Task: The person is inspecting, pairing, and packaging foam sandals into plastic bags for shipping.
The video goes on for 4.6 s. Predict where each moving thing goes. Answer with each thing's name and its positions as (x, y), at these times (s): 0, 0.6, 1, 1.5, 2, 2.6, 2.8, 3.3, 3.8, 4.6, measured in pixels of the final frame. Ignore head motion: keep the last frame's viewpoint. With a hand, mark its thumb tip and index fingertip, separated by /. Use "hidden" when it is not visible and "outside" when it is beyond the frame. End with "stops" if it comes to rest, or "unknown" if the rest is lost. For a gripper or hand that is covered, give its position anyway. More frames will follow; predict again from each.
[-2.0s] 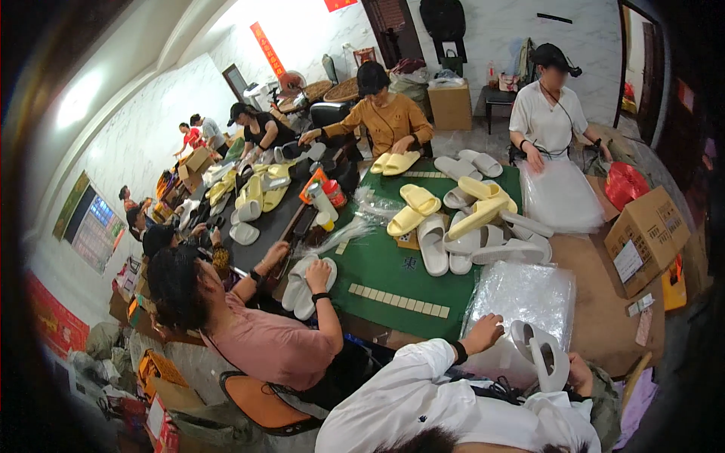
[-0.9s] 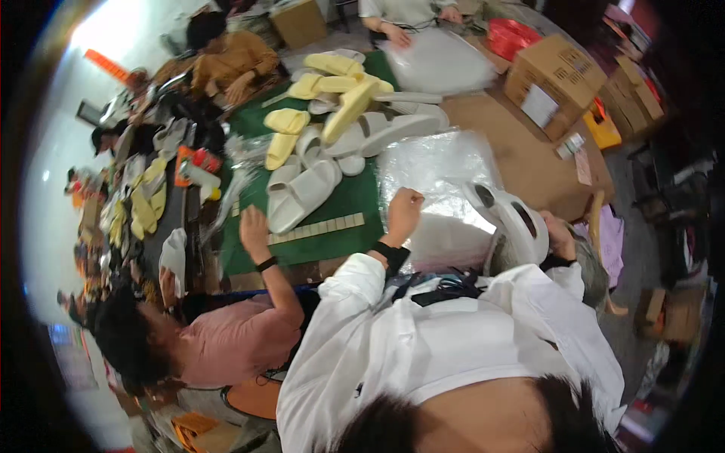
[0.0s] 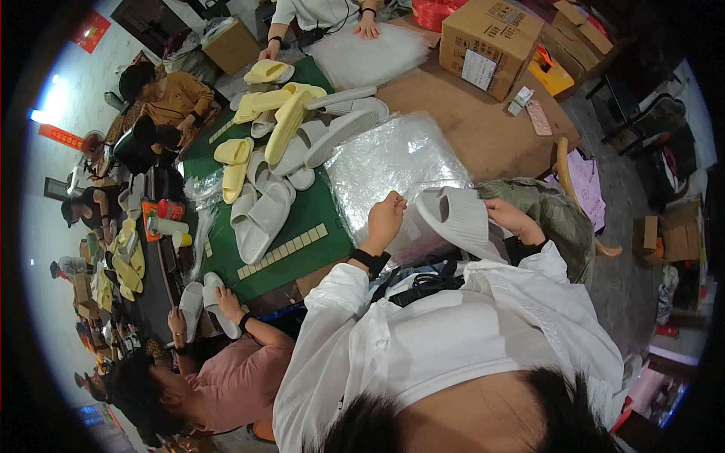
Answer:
pair of light gray foam sandals: (458, 221) (463, 222) (461, 192) (410, 146) (366, 193) (462, 133) (472, 133) stops
clear plastic bag: (399, 181) (402, 177) (392, 180) (391, 168) (366, 186) (466, 131) (475, 135) (477, 141) stops
pair of light gray foam sandals: (259, 220) (259, 220) (259, 220) (259, 220) (259, 220) (264, 217) (266, 215) (254, 199) (379, 177) (409, 188)
left hand: (402, 204)/(401, 200) (410, 195)/(410, 187) (435, 209)/(438, 194) (443, 245)/(456, 234) (395, 232)/(402, 219) (273, 210)/(252, 219) (269, 205)/(261, 208) (265, 212)/(258, 203) (379, 180)/(389, 178) (367, 208)/(344, 211)
right hand: (477, 212)/(470, 213) (481, 218)/(475, 216) (458, 211)/(457, 203) (408, 167)/(417, 155) (397, 213)/(383, 198) (508, 85)/(492, 80) (531, 121)/(528, 117) (420, 218)/(425, 209) (419, 197)/(434, 174) (402, 211)/(404, 194)

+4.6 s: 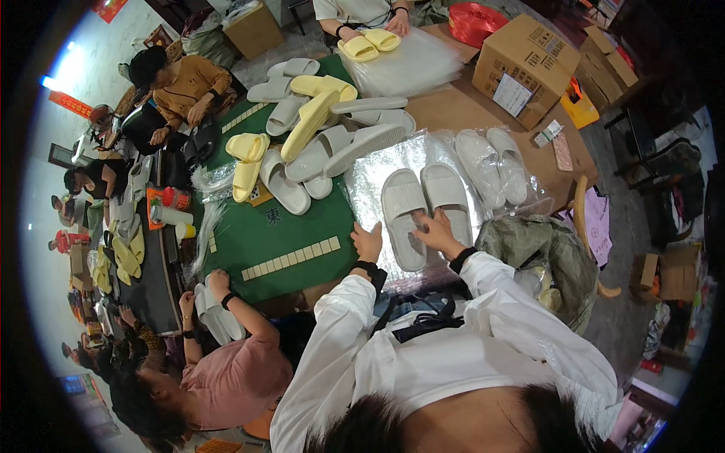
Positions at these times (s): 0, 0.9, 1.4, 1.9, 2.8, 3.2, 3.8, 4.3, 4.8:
pair of light gray foam sandals: (426, 211) (414, 216) (467, 214) (475, 227) (423, 322) (436, 322) (432, 328) (449, 271) (416, 249)
clear plastic bag: (408, 198) (403, 196) (390, 214) (394, 219) (397, 234) (392, 240) (396, 235) (364, 227) (378, 216)
left hand: (380, 224)/(355, 223) (382, 224)/(370, 225) (362, 236)/(351, 226) (402, 278)/(407, 259) (391, 268)/(394, 258) (393, 275)/(398, 267) (400, 266)/(407, 262) (388, 241)/(391, 231) (410, 262)/(420, 240)
right hand: (415, 233)/(419, 215) (425, 220)/(423, 212) (479, 219)/(475, 211) (494, 232)/(489, 220) (447, 324)/(435, 316) (449, 315)/(447, 310) (452, 320)/(445, 319) (463, 265)/(464, 264) (423, 267)/(420, 260)

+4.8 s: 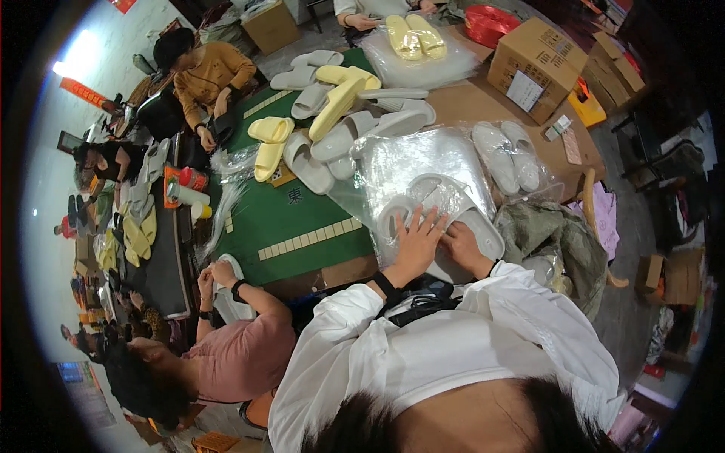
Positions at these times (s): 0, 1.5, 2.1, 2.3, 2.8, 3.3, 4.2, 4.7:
pair of light gray foam sandals: (439, 224) (420, 178) (408, 187) (386, 198) (414, 176) (432, 177) (423, 187) (406, 192)
clear plastic bag: (408, 187) (409, 180) (401, 181) (383, 198) (412, 175) (431, 177) (414, 189) (395, 194)
left hand: (433, 238)/(443, 216) (392, 281)/(399, 265) (385, 245)/(393, 229) (391, 225)/(396, 215) (397, 185)/(402, 172) (412, 183)/(418, 168) (399, 192)/(406, 180) (378, 206)/(383, 193)
right hand: (444, 244)/(442, 237) (402, 233)/(413, 212) (400, 189)/(400, 181) (411, 219)/(413, 197) (459, 194)/(466, 179) (466, 204)/(474, 182) (448, 205)/(445, 182) (432, 205)/(425, 201)

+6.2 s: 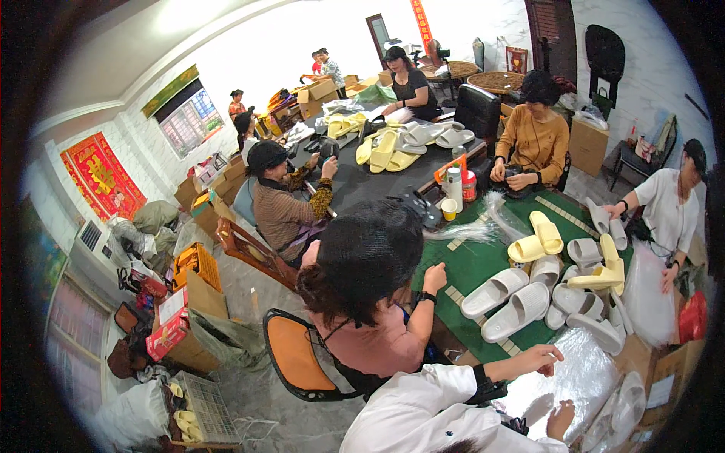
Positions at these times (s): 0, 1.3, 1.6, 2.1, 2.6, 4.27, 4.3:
pair of light gray foam sandals: (506, 304) (509, 299) (509, 300) (506, 300) (507, 299) (560, 379) (559, 377)
left hand: (554, 360)/(560, 361) (536, 296)/(532, 285) (531, 292)/(521, 280) (537, 304)/(523, 288) (521, 308)/(498, 299) (507, 427)/(520, 422) (503, 427)/(519, 422)
right hand: (555, 412)/(564, 403) (519, 416)/(531, 398) (517, 419)/(530, 401) (514, 420)/(528, 402) (515, 419)/(530, 401) (553, 395)/(561, 385) (552, 390)/(560, 380)

